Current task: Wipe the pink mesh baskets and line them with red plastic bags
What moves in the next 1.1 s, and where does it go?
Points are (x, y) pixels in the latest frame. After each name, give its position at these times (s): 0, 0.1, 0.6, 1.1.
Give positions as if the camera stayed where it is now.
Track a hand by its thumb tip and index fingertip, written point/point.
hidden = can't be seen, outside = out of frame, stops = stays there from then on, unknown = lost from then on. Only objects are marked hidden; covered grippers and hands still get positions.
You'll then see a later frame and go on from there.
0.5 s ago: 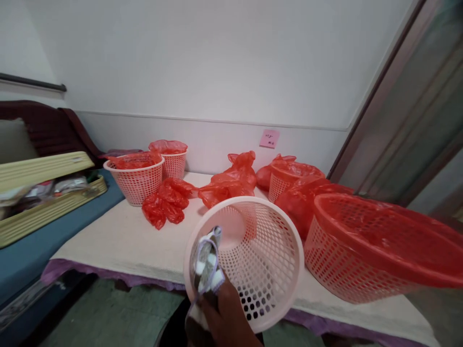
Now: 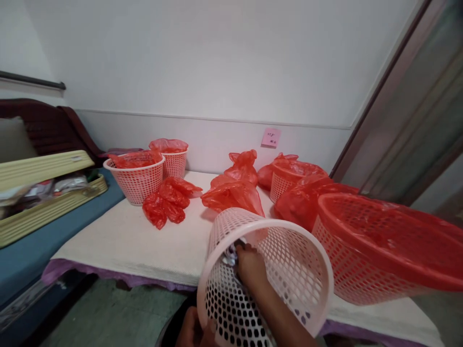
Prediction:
brown, white and gray striped cloth: (231, 255) (235, 279) (226, 275) (223, 305)
right hand: (241, 261)/(236, 254) (236, 262)/(231, 249) (237, 292)/(227, 285) (234, 323)/(232, 325)

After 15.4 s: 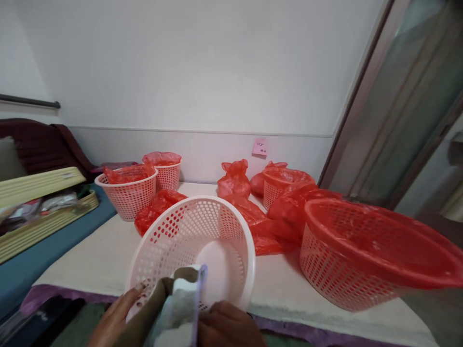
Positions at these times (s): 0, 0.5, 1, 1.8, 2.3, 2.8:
pink mesh basket: hidden hidden (185, 246) (192, 276) (195, 255) (195, 274)
brown, white and gray striped cloth: (174, 308) (173, 302) (191, 267) (228, 233) (193, 280) (247, 261)
right hand: outside/(184, 339) (196, 318)/(194, 287) (214, 269)/(204, 247) (230, 257)/(224, 239) (172, 318)/(179, 282) (237, 274)/(235, 255)

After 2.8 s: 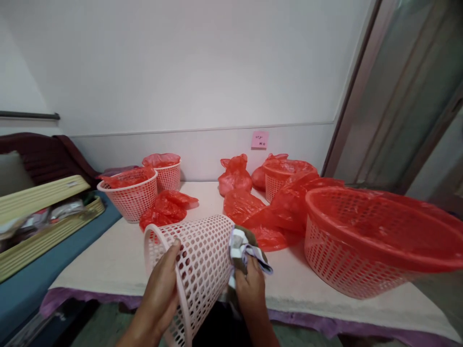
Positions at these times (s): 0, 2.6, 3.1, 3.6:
pink mesh basket: (192, 270) (181, 269) stops
brown, white and gray striped cloth: (246, 254) (219, 282) (230, 261) (195, 293)
left hand: (185, 242)/(192, 237) (194, 296)/(198, 284) unknown
right hand: (237, 267)/(234, 249) (206, 316)/(214, 285) (227, 286)/(225, 261) (189, 334)/(191, 294)

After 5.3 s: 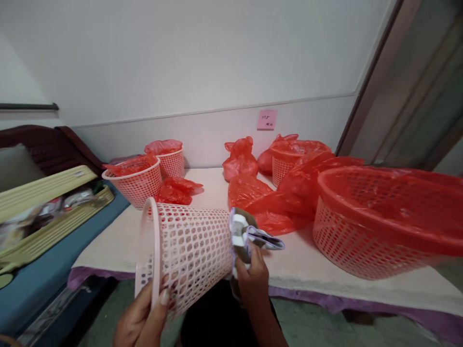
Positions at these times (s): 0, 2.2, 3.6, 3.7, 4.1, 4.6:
pink mesh basket: (187, 253) (182, 248) (183, 256) (183, 256) (195, 247) (195, 242)
brown, white and gray striped cloth: (248, 241) (213, 266) (249, 252) (241, 245) (228, 260) (234, 256)
left hand: (170, 286)/(173, 271) (180, 276)/(175, 265) unknown
right hand: (239, 255)/(241, 239) (203, 295)/(208, 271) (235, 271)/(237, 250) (234, 268)/(237, 247) (216, 284)/(222, 263) (219, 282)/(228, 259)

